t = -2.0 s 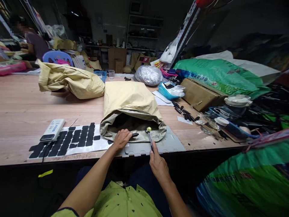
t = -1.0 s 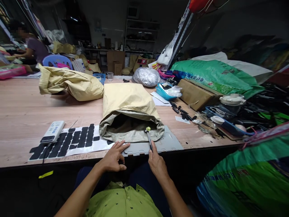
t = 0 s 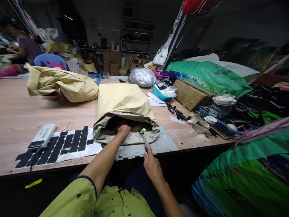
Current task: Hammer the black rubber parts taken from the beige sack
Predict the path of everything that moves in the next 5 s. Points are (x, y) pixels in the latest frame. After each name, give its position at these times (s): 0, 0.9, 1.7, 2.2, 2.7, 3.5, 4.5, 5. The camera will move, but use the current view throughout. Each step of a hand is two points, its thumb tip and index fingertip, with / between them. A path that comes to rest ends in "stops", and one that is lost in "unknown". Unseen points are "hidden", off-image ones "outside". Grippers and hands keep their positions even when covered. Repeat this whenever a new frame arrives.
small hammer with black grip: (145, 142) (142, 144) (136, 150) (145, 144) stops
left hand: (130, 124)/(128, 124) (128, 140)/(128, 138) (129, 140)/(129, 138) (127, 138)/(128, 139) (125, 136)/(125, 143) (120, 175)/(121, 171) (135, 129)/(134, 128) (127, 138)/(127, 135)
right hand: (146, 153)/(149, 144) (144, 157)/(144, 148) (139, 162)/(138, 152) (147, 154)/(148, 146) stops

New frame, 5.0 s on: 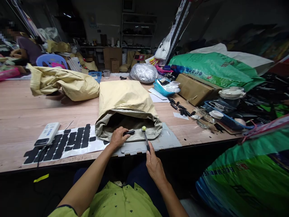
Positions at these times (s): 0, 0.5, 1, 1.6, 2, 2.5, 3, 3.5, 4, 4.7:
small hammer with black grip: (146, 140) (146, 140) (143, 142) (138, 144) (139, 144) (147, 141) stops
left hand: (129, 135)/(129, 132) (131, 138)/(131, 136) (130, 137)/(131, 134) (130, 137)/(131, 134) (130, 137)/(131, 134) (130, 137)/(130, 136) (122, 168)/(124, 163) (124, 165)/(123, 162) unknown
right hand: (148, 151)/(149, 142) (149, 151)/(148, 142) (146, 154)/(145, 144) (142, 157)/(141, 146) (143, 156)/(142, 145) (149, 151)/(150, 143) stops

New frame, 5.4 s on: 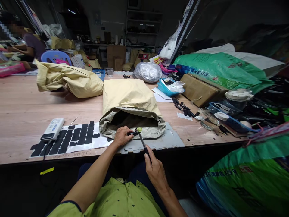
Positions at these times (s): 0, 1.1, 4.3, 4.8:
small hammer with black grip: (143, 143) (152, 139) (155, 147) (155, 147)
left hand: (132, 135)/(133, 132) (130, 130)/(130, 134) (122, 181)/(120, 178) (121, 180)/(120, 178)
right hand: (146, 155)/(145, 145) (153, 149)/(155, 141) (146, 162)/(144, 156) (140, 164)/(138, 165)

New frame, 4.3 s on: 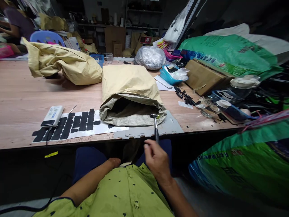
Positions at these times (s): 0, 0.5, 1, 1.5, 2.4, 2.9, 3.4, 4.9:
beige sack with rolled rim: (129, 154) (129, 154) (129, 155) (127, 152) (129, 157) (121, 157) (124, 157) (127, 155)
left hand: (123, 163)/(121, 161) (122, 162)/(121, 161) (119, 160)/(121, 160) (110, 159)/(113, 160) (119, 155)/(118, 154) unknown
right hand: (146, 146)/(144, 141) (139, 149)/(138, 150) (139, 157)/(134, 156) (144, 155)/(139, 154) (140, 151)/(138, 148) (132, 150)/(134, 153) (138, 151)/(136, 148) (155, 132)/(157, 132)

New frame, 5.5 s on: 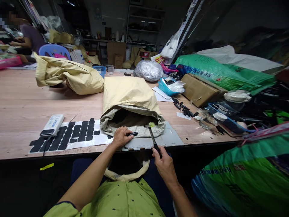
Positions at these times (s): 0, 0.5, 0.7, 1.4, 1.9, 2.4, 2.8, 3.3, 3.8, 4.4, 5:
small hammer with black grip: (154, 140) (147, 144) (147, 145) (152, 139) (151, 138) (151, 137) (151, 137) (151, 136) (150, 137) (152, 140) (147, 141)
black rubber part: (132, 134) (133, 134) (133, 134) (133, 134) (135, 145) hidden hidden hidden hidden hidden hidden
left hand: (133, 136)/(133, 133) (133, 136)/(134, 133) (133, 136)/(133, 133) (133, 136)/(133, 133) (134, 146)/(135, 144) (129, 164)/(130, 160) (134, 155)/(133, 151) (119, 121)/(121, 120) (136, 132)/(136, 129) stops
right hand: (154, 150)/(153, 148) (150, 154)/(149, 148) (149, 154)/(148, 148) (153, 149)/(153, 142) (153, 148)/(155, 139) (153, 149)/(154, 139) (153, 149)/(154, 140) (153, 149)/(154, 139) (152, 148)/(154, 139) (153, 150)/(154, 141) (148, 151)/(148, 141)

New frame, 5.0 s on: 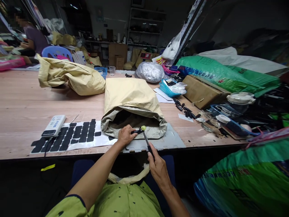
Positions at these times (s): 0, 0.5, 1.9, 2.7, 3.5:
small hammer with black grip: (147, 142) (146, 141) (153, 138) stops
left hand: (136, 133)/(136, 131) (136, 134)/(136, 131) (133, 168)/(132, 163) (117, 122)/(117, 121) (127, 146)/(125, 147)
right hand: (149, 153)/(148, 142) (149, 151)/(149, 141) (155, 150)/(156, 139) stops

